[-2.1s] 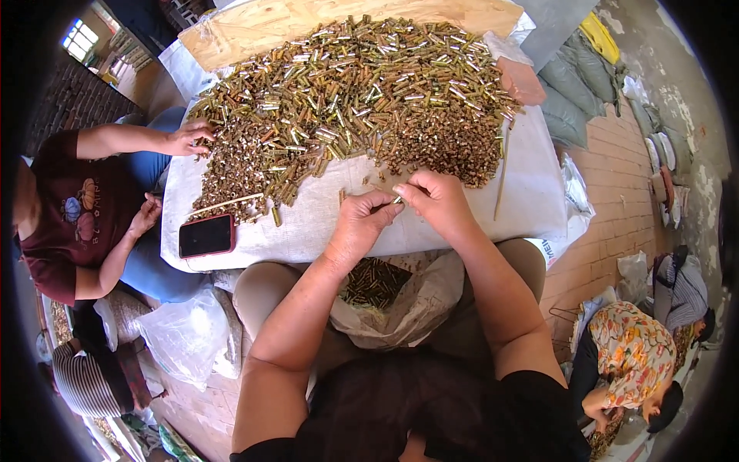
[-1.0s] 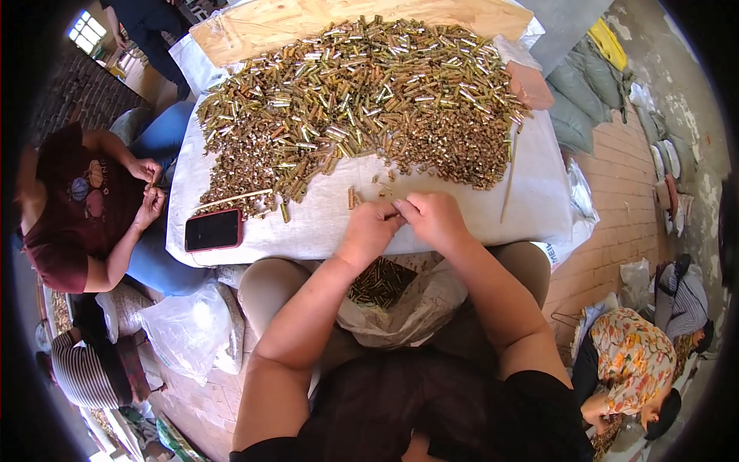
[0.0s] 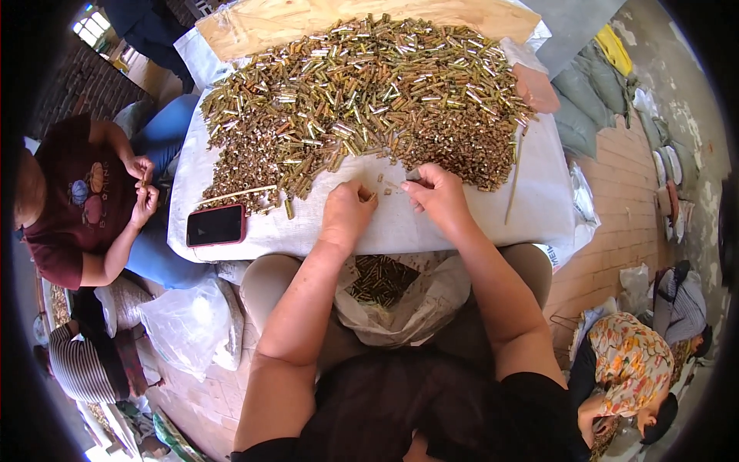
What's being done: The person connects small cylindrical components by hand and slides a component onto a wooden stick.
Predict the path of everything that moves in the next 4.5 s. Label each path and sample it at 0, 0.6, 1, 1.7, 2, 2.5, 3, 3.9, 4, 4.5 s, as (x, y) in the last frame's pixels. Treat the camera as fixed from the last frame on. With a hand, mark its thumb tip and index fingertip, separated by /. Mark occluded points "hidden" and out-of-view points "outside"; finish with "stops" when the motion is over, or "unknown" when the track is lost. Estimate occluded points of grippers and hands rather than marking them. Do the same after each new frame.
brass-colored metal sleeve: (372, 196) (402, 193) (403, 195) hidden hidden hidden hidden hidden hidden hidden
brass-colored metal sleeve: hidden hidden hidden hidden (372, 199) (396, 194) (392, 190) (409, 193) (408, 194) (401, 201)
left hand: (374, 200)/(364, 198) (401, 201)/(400, 200) (402, 201)/(402, 201) (406, 223)/(405, 226) (377, 211)/(367, 203) (392, 203)/(388, 202) (393, 194)/(391, 192) (409, 202)/(410, 199) (408, 204)/(409, 201) (404, 205)/(407, 204)
right hand: (406, 184)/(408, 184) (411, 181)/(411, 192) (410, 187)/(417, 194) (408, 197)/(419, 201) (395, 196)/(399, 189) (410, 190)/(408, 183) (408, 184)/(407, 190) (418, 181)/(418, 193) (416, 185)/(419, 196) (408, 195)/(421, 201)

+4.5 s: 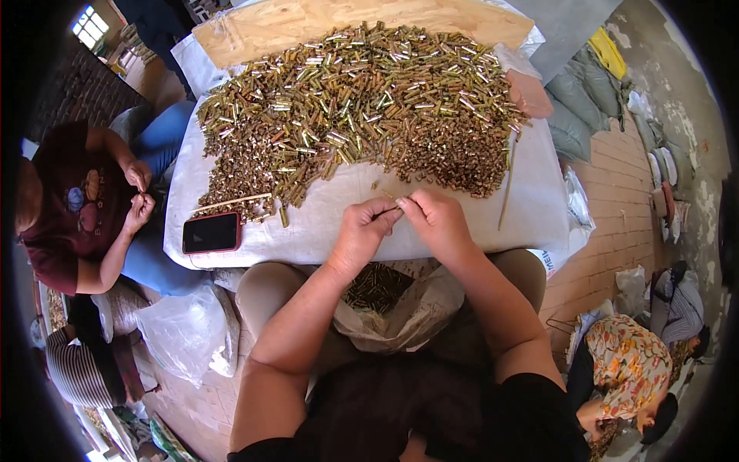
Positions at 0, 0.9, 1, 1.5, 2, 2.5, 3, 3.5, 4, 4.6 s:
handful of brass-colored metal sleeves: hidden (376, 80) (394, 83) (364, 117) (336, 163) (340, 171) hidden hidden hidden hidden
left hand: (398, 213)/(401, 212) (412, 110)/(401, 87) (427, 100)/(412, 78) (391, 129)/(385, 116) (374, 175)/(368, 141) (370, 206)/(370, 188) (344, 182)/(346, 175) (382, 200)/(378, 197) (403, 194)/(402, 190) (401, 198)/(402, 192)
right hand: (401, 203)/(414, 208) (416, 193)/(419, 181) (413, 200)/(416, 185) (416, 200)/(420, 188) (412, 187)/(423, 183) (394, 201)/(401, 193) (415, 188)/(415, 183) (407, 193)/(413, 195) (412, 180)/(409, 181) (415, 177)/(412, 186)

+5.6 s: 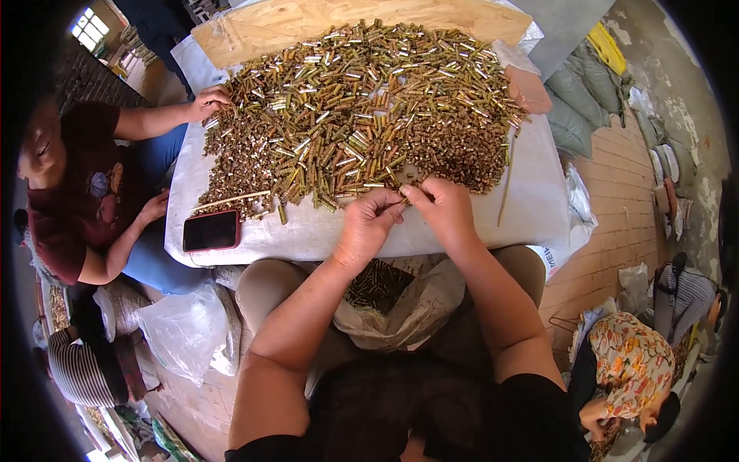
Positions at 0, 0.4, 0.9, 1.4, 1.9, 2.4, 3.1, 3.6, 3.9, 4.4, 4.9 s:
brass-colored metal sleeve: hidden hidden hidden (394, 194) (402, 195) (403, 195) (398, 201) (407, 201) (407, 202) (401, 210) hidden
left hand: (403, 205)/(405, 205) (403, 218)/(404, 218) (374, 193)/(374, 184) (394, 198)/(391, 198) (399, 201)/(397, 199) (401, 199)/(400, 201) (404, 207)/(403, 205) (405, 209)/(407, 202) (406, 210)/(407, 201) (402, 215)/(404, 211) (394, 217)/(394, 213)
right hand: (407, 190)/(424, 202) (404, 207)/(420, 214) (406, 206)/(418, 199) (414, 184)/(416, 188) (416, 183)/(414, 191) (416, 182)/(418, 198) (419, 179)/(418, 189) (414, 184)/(420, 201) (413, 185)/(423, 203) (403, 201)/(425, 209) (395, 213)/(410, 216)

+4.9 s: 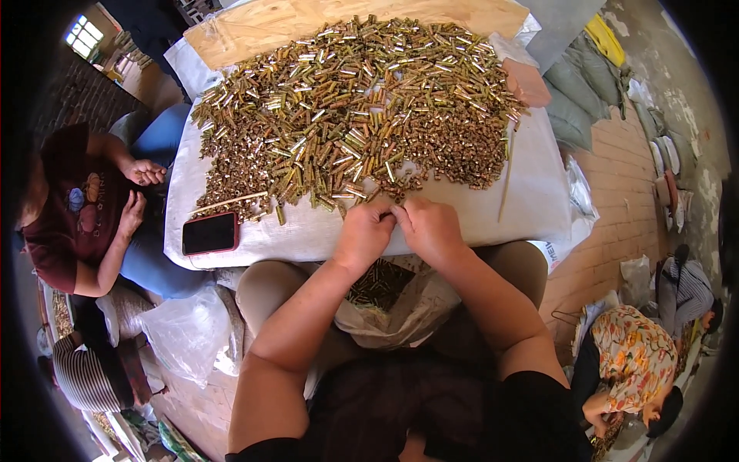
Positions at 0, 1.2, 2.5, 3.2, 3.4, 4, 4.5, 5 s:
brass-colored metal sleeve: hidden hidden hidden hidden (384, 188) (391, 191) (406, 198) (407, 201)
left hand: (393, 215)/(393, 211) (398, 200)/(398, 197) (401, 215)/(403, 210) (381, 186)/(378, 177) (383, 194)/(379, 190) (395, 196)/(393, 193) (405, 208)/(408, 207) (404, 208)/(406, 204)
right hand: (394, 211)/(409, 214) (413, 182)/(409, 187) (402, 201)/(421, 210) (413, 189)/(419, 182) (409, 188)/(416, 181) (408, 192)/(405, 192) (415, 184)/(413, 193) (412, 191)/(418, 200)

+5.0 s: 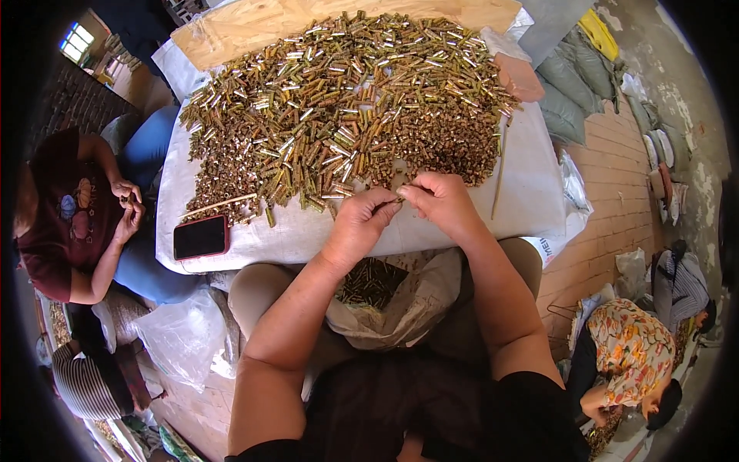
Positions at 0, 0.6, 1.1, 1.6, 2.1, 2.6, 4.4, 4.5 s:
left hand: (396, 207)/(397, 202) (398, 210)/(401, 208) (366, 200)/(364, 193) (360, 198)/(354, 191) (375, 197)/(371, 190) (386, 195)/(385, 188) (355, 188)/(354, 178) (352, 188)/(350, 178)
right hand: (403, 190)/(410, 198) (399, 200)/(411, 211) (409, 192)/(421, 187) (403, 191)/(410, 185) (402, 185)/(401, 187) (395, 197)/(393, 202) (398, 193)/(403, 184) (396, 192)/(401, 183)

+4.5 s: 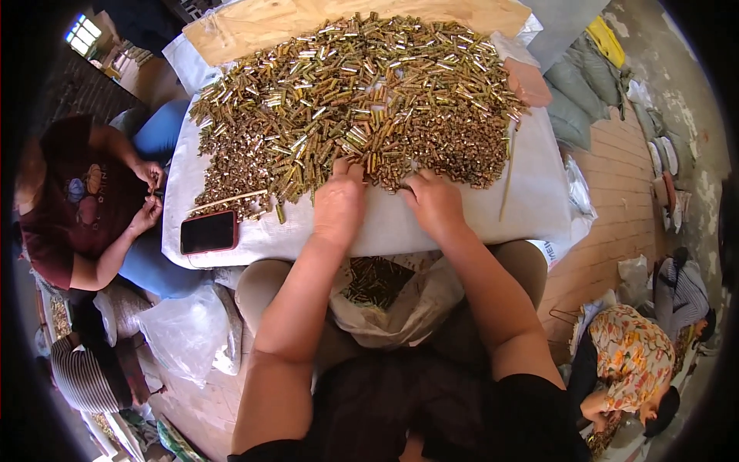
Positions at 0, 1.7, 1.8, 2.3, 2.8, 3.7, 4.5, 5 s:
left hand: (362, 188)/(361, 177) (410, 212)/(409, 208) (410, 212)/(408, 209) (406, 216)/(406, 212) (354, 207)/(355, 192) (396, 202)/(395, 195) (400, 207)/(400, 205) (399, 211)/(401, 211)
right hand: (405, 193)/(411, 184) (415, 185)/(415, 196) (414, 186)/(416, 196) (406, 203)/(424, 207) (397, 195)/(408, 187) (410, 182)/(408, 184) (406, 188)/(414, 197) (399, 201)/(416, 206)

